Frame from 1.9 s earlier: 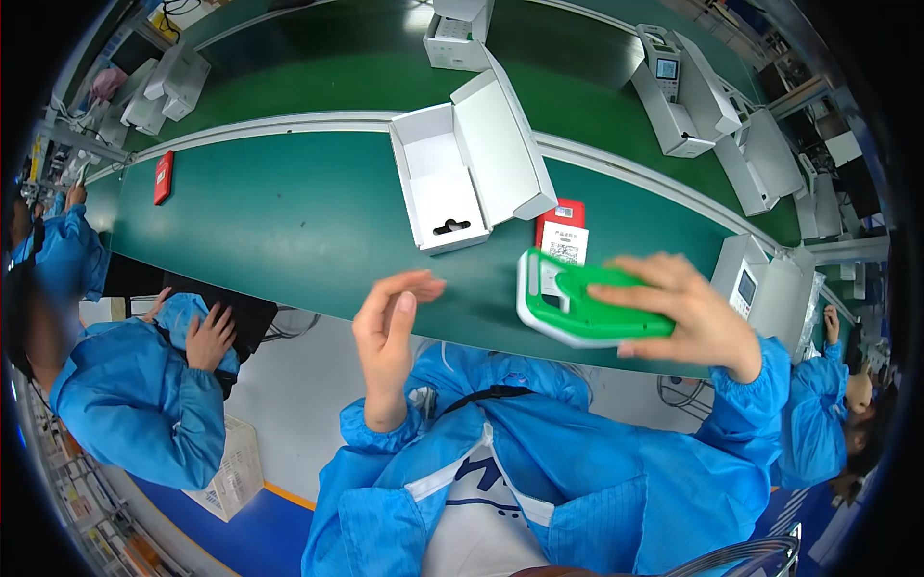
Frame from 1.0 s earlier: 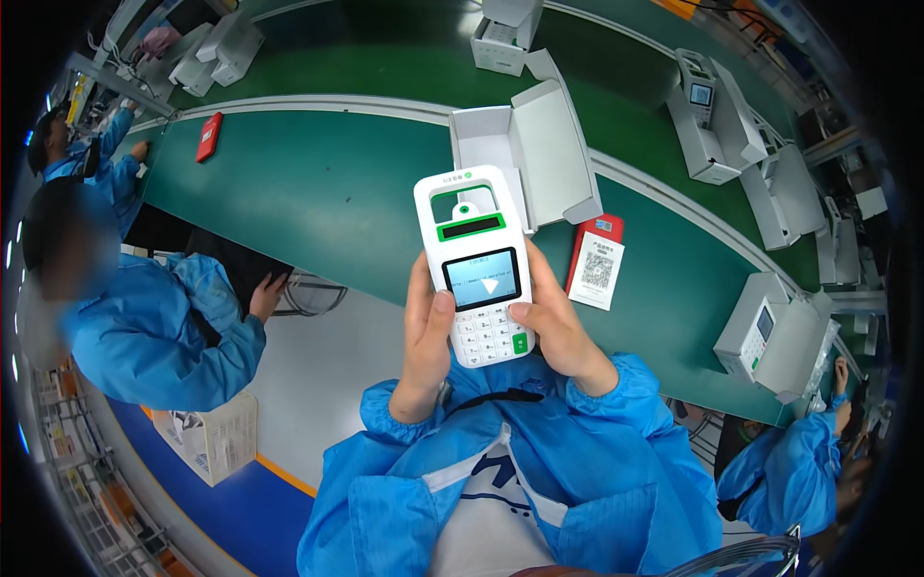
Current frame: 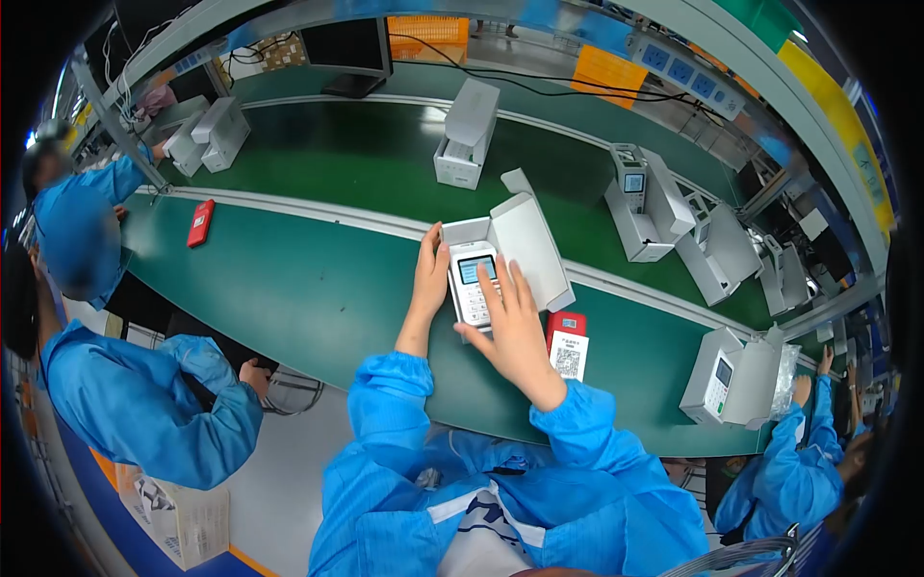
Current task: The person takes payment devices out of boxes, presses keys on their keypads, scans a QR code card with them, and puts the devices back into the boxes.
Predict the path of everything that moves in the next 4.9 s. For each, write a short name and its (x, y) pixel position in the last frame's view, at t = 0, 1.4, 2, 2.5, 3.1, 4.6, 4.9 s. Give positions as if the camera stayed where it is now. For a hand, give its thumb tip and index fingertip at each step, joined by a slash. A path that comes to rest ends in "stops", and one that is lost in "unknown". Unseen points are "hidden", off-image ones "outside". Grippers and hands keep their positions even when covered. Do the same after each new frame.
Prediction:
white and green payment device: (476, 284) (569, 164) (569, 164) hidden hidden hidden hidden
white cardboard box: (498, 260) (637, 207) stops
white and green payment device: (632, 180) (632, 180) (628, 280) (612, 312) (597, 346) (611, 344) (609, 345)
white cardboard box: (650, 213) (650, 213) (654, 313) (681, 339) stops
left hand: (444, 244)/(440, 225) (509, 267)/(512, 259) (654, 265)/(646, 278) (674, 278)/(670, 299) (651, 407)/(631, 333) (666, 416)/(649, 328) (661, 414)/(648, 329)
right hand: (473, 326)/(486, 272) (625, 249)/(629, 234) (669, 380)/(683, 370) (678, 402)/(691, 384) (681, 360)/(674, 330) (683, 380)/(698, 331) (683, 381)/(697, 331)

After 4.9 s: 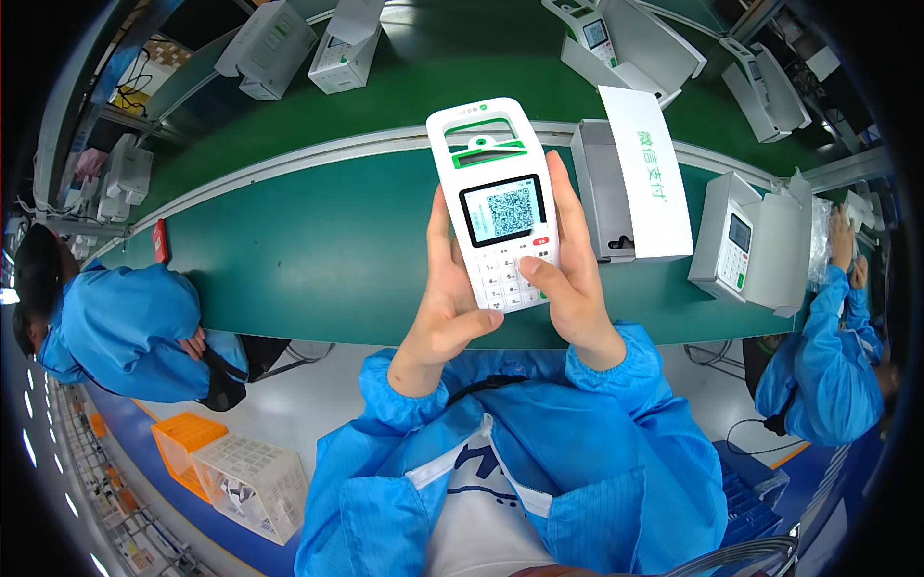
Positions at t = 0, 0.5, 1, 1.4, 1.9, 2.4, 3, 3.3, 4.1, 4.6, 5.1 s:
white and green payment device: (498, 209) (495, 211) (493, 210) (492, 210) (481, 208) (482, 208) (502, 217) (528, 196) (543, 243) (504, 252) (528, 238)
left hand: (492, 319)/(443, 184) (491, 311)/(447, 187) (503, 297)/(442, 185) (502, 301)/(441, 185) (486, 294)/(431, 184) (485, 294)/(431, 183) (488, 283)/(455, 190) (412, 221)/(413, 196) (403, 223)/(415, 203) (427, 250)/(477, 224) (495, 216)/(512, 212)

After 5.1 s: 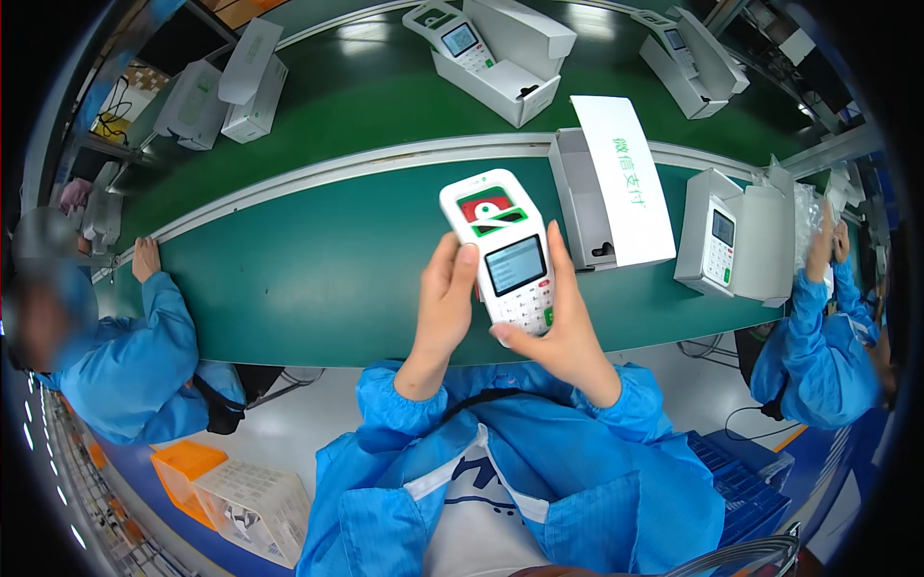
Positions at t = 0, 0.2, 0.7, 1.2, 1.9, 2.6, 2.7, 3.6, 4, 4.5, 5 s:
white and green payment device: (508, 257) (589, 246) (637, 195) (624, 183) (649, 78) stops
white cardboard box: (609, 189) (609, 189) (645, 186) (644, 171) (674, 85) stops
white and green payment device: (719, 239) (719, 239) (719, 239) (719, 239) (719, 239) (627, 246) (628, 248) (649, 255) (654, 253) (649, 256) (643, 239)
white cardboard box: (736, 238) (736, 238) (736, 238) (736, 238) (736, 238) (660, 233) (660, 234) (678, 238) (682, 238) (677, 238) (685, 231)
left hand: (470, 244)/(488, 236) (496, 175)/(515, 182) (584, 151)/(589, 140) (581, 135)/(576, 117) (449, 260)/(449, 241) (628, 204)/(631, 179) (636, 210)/(636, 193) (633, 253)/(655, 201) (639, 253)/(663, 199) (639, 250)/(656, 218) (624, 227)/(656, 218)
right hand: (509, 321)/(560, 227) (560, 316)/(633, 229) (642, 242)/(664, 170) (632, 251)/(636, 235) (703, 255)/(721, 242) (626, 309)/(639, 297) (626, 313)/(645, 296) (647, 317)/(709, 283) (656, 312)/(709, 281) (659, 308)/(713, 280) (661, 292)/(720, 280)

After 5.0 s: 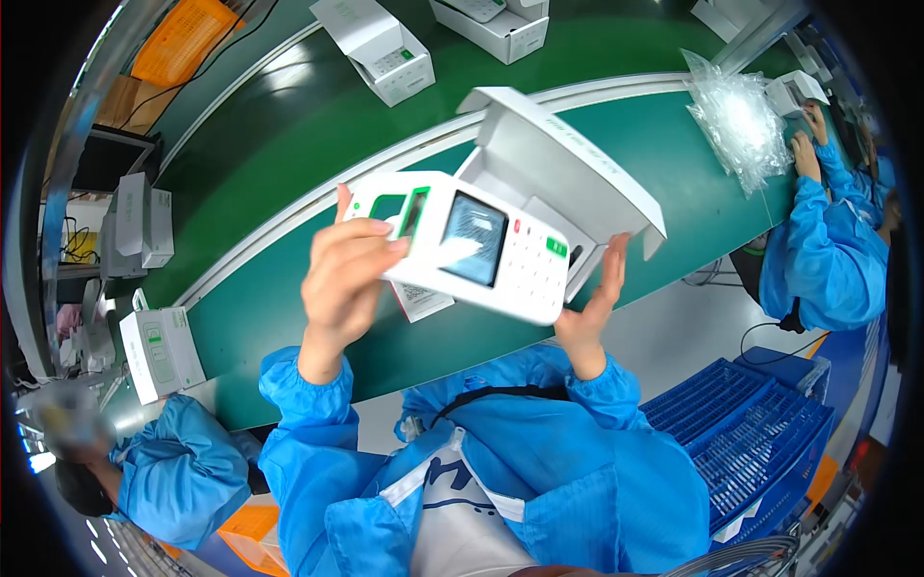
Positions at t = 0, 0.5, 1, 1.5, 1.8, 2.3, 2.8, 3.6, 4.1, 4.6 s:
white and green payment device: (462, 245) (405, 327) (355, 288) (357, 291) (352, 280) (358, 277) (351, 272) (369, 268) (378, 269) (377, 269)
white cardboard box: (556, 195) (521, 209) stops
left hand: (395, 261)/(406, 246) (342, 308)/(327, 281) (370, 379)/(327, 289) (379, 372)/(340, 291) (358, 374)/(328, 284) (362, 365)/(338, 275) (361, 371)/(333, 272) (380, 366)/(348, 266) (394, 348)/(361, 264) (399, 342)/(351, 264)
right hand: (540, 283)/(613, 249) (415, 284)/(390, 250) (347, 275)/(339, 229) (356, 304)/(349, 249) (365, 322)/(349, 241) (373, 318)/(364, 236) (373, 319)/(362, 228) (387, 316)/(377, 224) (397, 305)/(388, 224) (396, 313)/(385, 227)

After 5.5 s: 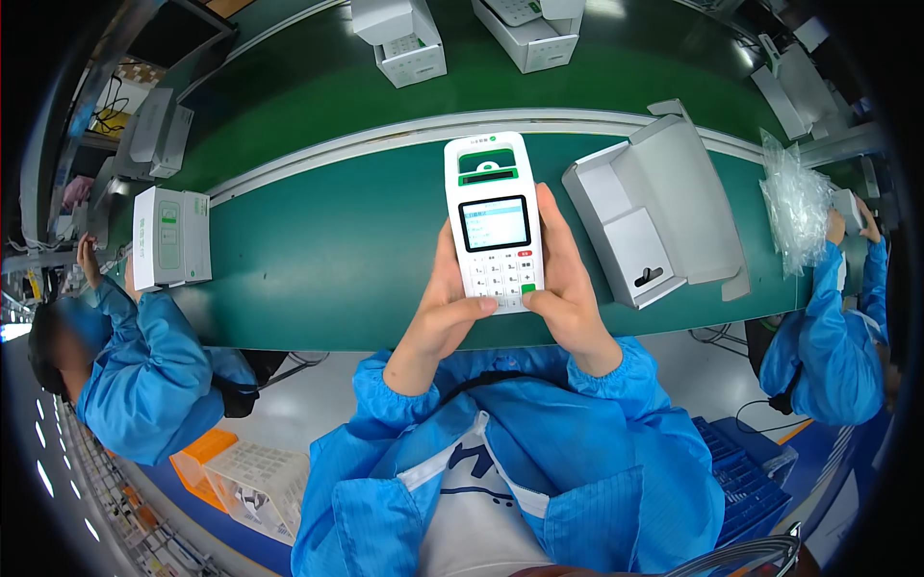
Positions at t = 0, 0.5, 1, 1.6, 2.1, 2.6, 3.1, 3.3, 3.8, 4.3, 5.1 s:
white and green payment device: (494, 224) (493, 227) (523, 240) (543, 254) (540, 250) (515, 241) (534, 251) (581, 237) (637, 215) (601, 73) (585, 34)
white cardboard box: (647, 213) (647, 213) (647, 213) (647, 213) (647, 213) (647, 213) (647, 213) (647, 213) (675, 198) (621, 61) (591, 29)
left hand: (492, 302)/(469, 205) (489, 300)/(470, 209) (514, 302)/(465, 210) (412, 242)/(393, 210) (410, 243)/(391, 212) (416, 277)/(437, 235) (501, 281)/(504, 246) (567, 278)/(559, 238) (595, 192)/(585, 140) (388, 267)/(377, 244) (425, 236)/(424, 221)
right hand: (533, 301)/(539, 189) (530, 302)/(534, 193) (559, 249)/(506, 228) (565, 301)/(511, 250) (558, 301)/(499, 248) (522, 251)/(479, 227) (562, 286)/(571, 214) (577, 316)/(653, 228) (661, 284)/(687, 231) (629, 135)/(646, 101) (664, 221)/(662, 204)

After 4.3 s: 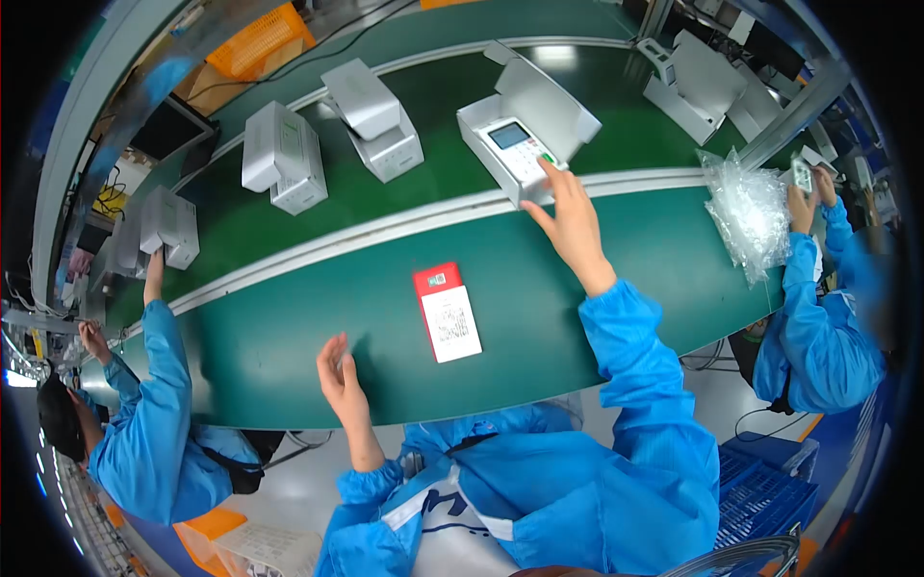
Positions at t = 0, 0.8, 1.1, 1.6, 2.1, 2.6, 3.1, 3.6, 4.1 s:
white and green payment device: (517, 147) (495, 115) stops
white cardboard box: (528, 133) (502, 108) stops
white and green payment device: (658, 61) (658, 61) (658, 61) (656, 77) (603, 205) (570, 227) (547, 311) (532, 265) (548, 250)
white cardboard box: (693, 89) (693, 89) (689, 87) (678, 107) (645, 247) (627, 267) (666, 238) stops
left hand: (346, 357)/(336, 338) (375, 328)/(373, 315) (382, 325)/(380, 315) (395, 324)/(391, 313) (493, 268)/(493, 253) (526, 184)/(538, 205) (480, 249)/(501, 271) (534, 336)/(502, 267) (545, 348)/(502, 270)
right hand: (533, 208)/(543, 171) (587, 278)/(582, 263) (687, 147)/(704, 121) (656, 130)/(662, 125) (627, 317)/(632, 303) (615, 350)/(616, 330) (587, 301)/(572, 263) (560, 269)/(549, 232) (551, 296)/(559, 234)

